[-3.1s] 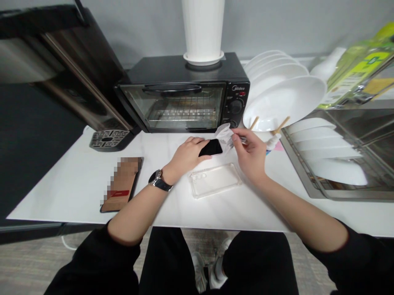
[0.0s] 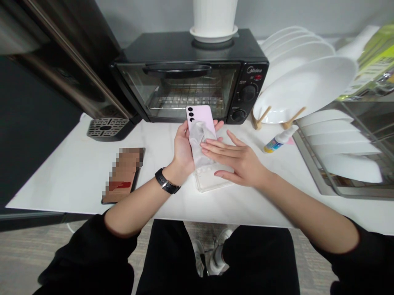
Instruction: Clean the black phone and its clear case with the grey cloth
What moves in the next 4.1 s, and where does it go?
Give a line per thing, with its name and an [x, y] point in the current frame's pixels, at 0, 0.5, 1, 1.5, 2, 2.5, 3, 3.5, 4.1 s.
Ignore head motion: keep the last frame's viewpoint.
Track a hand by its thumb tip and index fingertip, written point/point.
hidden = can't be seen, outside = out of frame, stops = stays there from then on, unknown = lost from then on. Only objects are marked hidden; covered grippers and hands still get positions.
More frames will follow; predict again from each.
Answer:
pink smartphone with black screen: [202, 134] [221, 158] [205, 135] [218, 155] [205, 136] [205, 135] [205, 135] [218, 156] [212, 140]
thin grey cloth: [202, 141] [219, 137] [215, 137] [217, 132] [217, 133] [217, 131] [214, 134] [217, 129] [223, 122]
left hand: [192, 120]/[215, 119] [219, 137]/[229, 138] [195, 122]/[214, 118] [212, 136]/[225, 132] [196, 123]/[214, 118] unknown
right hand: [213, 176]/[199, 149] [217, 159]/[214, 125] [217, 161]/[207, 138] [214, 167]/[209, 132] [218, 159]/[208, 140] [216, 161]/[213, 127] [219, 161]/[207, 145] [216, 163]/[208, 133] [222, 153]/[212, 132]

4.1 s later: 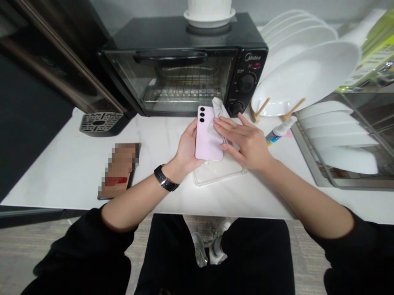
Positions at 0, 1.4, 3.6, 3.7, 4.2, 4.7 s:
pink smartphone with black screen: [209, 134] [209, 134] hidden [208, 127] [215, 140] [211, 143]
thin grey cloth: [220, 115] [198, 132] [195, 131] [193, 135] [222, 103] [225, 109]
left hand: [201, 119]/[217, 115] [202, 125]/[220, 122] unknown
right hand: [219, 147]/[209, 125] [207, 173]/[195, 148] [210, 175]/[191, 157] [212, 175]/[193, 161] [230, 141]/[214, 123] [236, 133]/[223, 119]

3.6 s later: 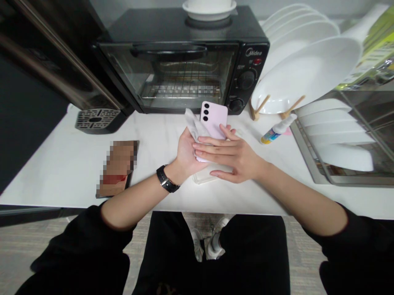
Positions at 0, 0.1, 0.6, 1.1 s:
pink smartphone with black screen: hidden [207, 124] [214, 137] [211, 141]
thin grey cloth: [195, 128] [193, 132] [223, 99] [225, 106]
right hand: [210, 173]/[191, 155] [211, 173]/[192, 158] [230, 138]/[214, 120] [236, 130]/[223, 115]

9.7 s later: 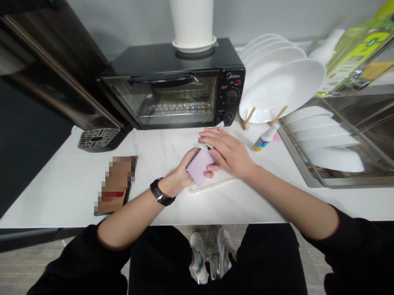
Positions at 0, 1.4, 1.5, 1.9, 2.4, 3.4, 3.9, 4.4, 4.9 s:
pink smartphone with black screen: [202, 162] [202, 154] [202, 153] [200, 143] [211, 142] [211, 146] [202, 143] [206, 146] [206, 149]
thin grey cloth: [211, 136] [220, 148] [221, 146] [231, 144] [236, 126] [222, 133] [208, 142] [217, 140] [219, 141]
right hand: [210, 152]/[198, 141] [216, 158]/[210, 148] [220, 152]/[215, 142] [220, 145]/[218, 142] [244, 124]/[234, 133] [230, 133]/[221, 124] [217, 154]/[210, 136] [225, 149]/[217, 131] [228, 151]/[223, 130]

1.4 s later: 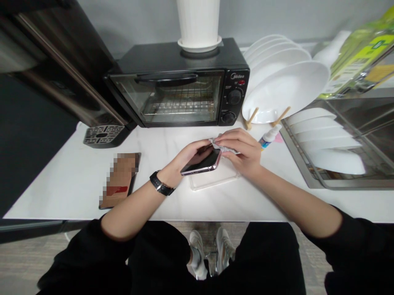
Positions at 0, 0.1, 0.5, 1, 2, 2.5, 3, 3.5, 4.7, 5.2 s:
pink smartphone with black screen: [204, 152] [204, 152] [202, 142] [213, 141] [212, 145] [204, 142] [208, 144] [208, 147] [203, 154] [208, 151]
thin grey cloth: [222, 147] [223, 144] [233, 143] [238, 126] [225, 133] [211, 141] [220, 138] [221, 140] [216, 146] [221, 141]
right hand: [218, 157]/[212, 146] [222, 151]/[217, 141] [222, 144]/[220, 141] [246, 123]/[236, 132] [232, 133]/[223, 123] [219, 152]/[213, 135] [227, 148]/[220, 130] [230, 150]/[226, 129] [217, 164]/[209, 153] [233, 146]/[225, 127]

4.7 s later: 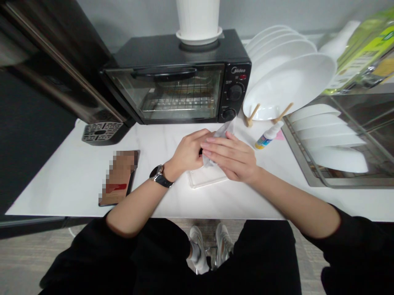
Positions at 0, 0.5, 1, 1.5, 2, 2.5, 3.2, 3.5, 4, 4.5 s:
pink smartphone with black screen: [202, 152] [207, 148] [203, 151] [203, 150] hidden hidden hidden [211, 144] [211, 148] [211, 151]
thin grey cloth: [215, 144] [220, 139] [213, 150] [215, 149] [213, 150] [210, 148] [207, 141] [214, 135] [212, 138] [211, 144]
left hand: [211, 150]/[210, 149] [208, 150]/[216, 143] [218, 153]/[217, 146] [210, 152]/[218, 143] [217, 156]/[219, 146] [221, 153]/[210, 149] [218, 152]/[209, 149] [213, 146]/[214, 142] [215, 148]/[208, 151] [215, 150]/[212, 148]
right hand: [216, 162]/[208, 151] [232, 143]/[224, 124] [219, 157]/[208, 151] [226, 153]/[216, 140] [229, 153]/[220, 136] [219, 160]/[212, 143] [215, 167]/[209, 140] [228, 145]/[224, 117] [219, 165]/[212, 136] [227, 155]/[213, 135]

